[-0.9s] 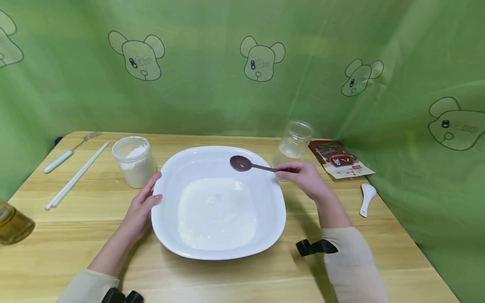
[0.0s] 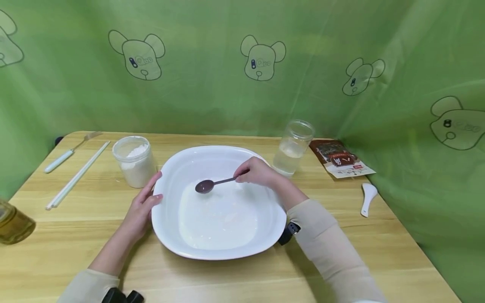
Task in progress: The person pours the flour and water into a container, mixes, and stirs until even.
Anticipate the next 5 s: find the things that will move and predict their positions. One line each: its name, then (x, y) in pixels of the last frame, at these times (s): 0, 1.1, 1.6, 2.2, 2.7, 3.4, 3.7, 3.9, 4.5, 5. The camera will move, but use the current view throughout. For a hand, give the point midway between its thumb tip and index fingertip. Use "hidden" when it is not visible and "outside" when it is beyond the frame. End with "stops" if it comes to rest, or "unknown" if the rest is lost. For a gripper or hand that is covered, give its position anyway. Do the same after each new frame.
dark brown spoon: (217, 183) (227, 182) (215, 191) (226, 181) (220, 208) (243, 189) (226, 181) (214, 191) (247, 186) (222, 189)
right hand: (247, 178) (256, 174) (247, 187) (254, 179) (254, 198) (271, 180) (255, 177) (247, 184) (274, 179) (253, 184)

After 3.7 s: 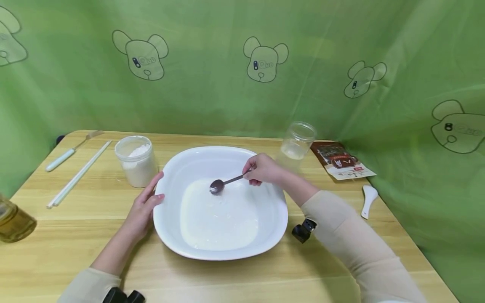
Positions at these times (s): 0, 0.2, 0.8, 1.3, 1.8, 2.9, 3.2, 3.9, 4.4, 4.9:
dark brown spoon: (227, 182) (216, 191) (248, 187) (224, 189) (252, 194) (242, 211) (256, 194) (218, 184) (233, 209) (246, 183)
right hand: (256, 178) (248, 185) (276, 180) (255, 185) (279, 186) (274, 198) (284, 185) (249, 181) (265, 197) (273, 178)

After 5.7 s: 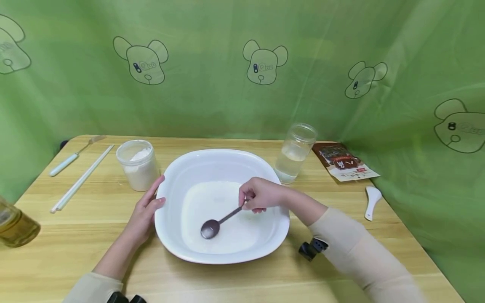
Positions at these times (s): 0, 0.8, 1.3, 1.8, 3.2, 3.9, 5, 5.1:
dark brown spoon: (222, 221) (247, 185) (214, 206) (246, 228) (216, 212) (251, 188) (233, 224) (244, 218)
right hand: (256, 206) (275, 179) (248, 197) (275, 207) (250, 202) (279, 182) (266, 208) (276, 203)

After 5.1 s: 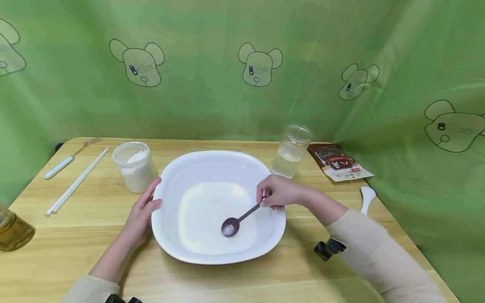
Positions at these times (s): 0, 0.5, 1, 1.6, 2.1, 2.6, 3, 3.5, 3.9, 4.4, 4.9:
dark brown spoon: (241, 218) (236, 185) (205, 204) (244, 225) (249, 186) (212, 190) (220, 221) (252, 199) (228, 184) (226, 211) (248, 194)
right hand: (272, 203) (264, 181) (238, 197) (274, 205) (276, 178) (243, 185) (253, 205) (281, 188) (257, 180) (258, 198) (277, 184)

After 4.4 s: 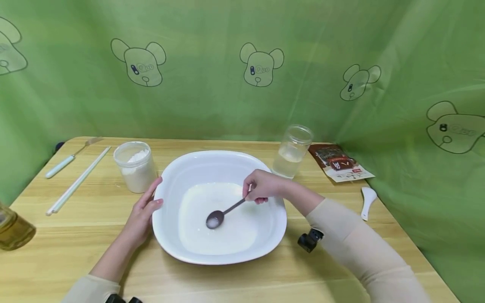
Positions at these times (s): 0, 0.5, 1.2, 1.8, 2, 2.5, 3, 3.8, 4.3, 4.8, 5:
dark brown spoon: (227, 211) (249, 194) (210, 215) (253, 202) (249, 191) (214, 187) (215, 219) (228, 188) (208, 224) (252, 214) (250, 197)
right hand: (259, 198) (278, 184) (244, 203) (282, 189) (278, 182) (245, 183) (249, 205) (257, 184) (243, 211) (281, 200) (278, 188)

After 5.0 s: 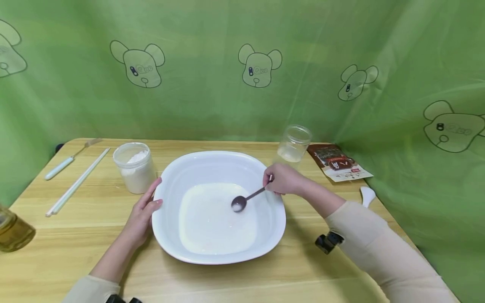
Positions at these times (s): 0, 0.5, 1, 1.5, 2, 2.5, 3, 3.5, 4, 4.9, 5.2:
dark brown spoon: (249, 197) (212, 193) (235, 215) (244, 192) (206, 207) (240, 203) (223, 189) (209, 227) (252, 207) (205, 199) (203, 223)
right hand: (277, 188) (245, 190) (267, 202) (272, 185) (239, 198) (269, 192) (253, 185) (243, 212) (280, 194) (237, 193) (238, 210)

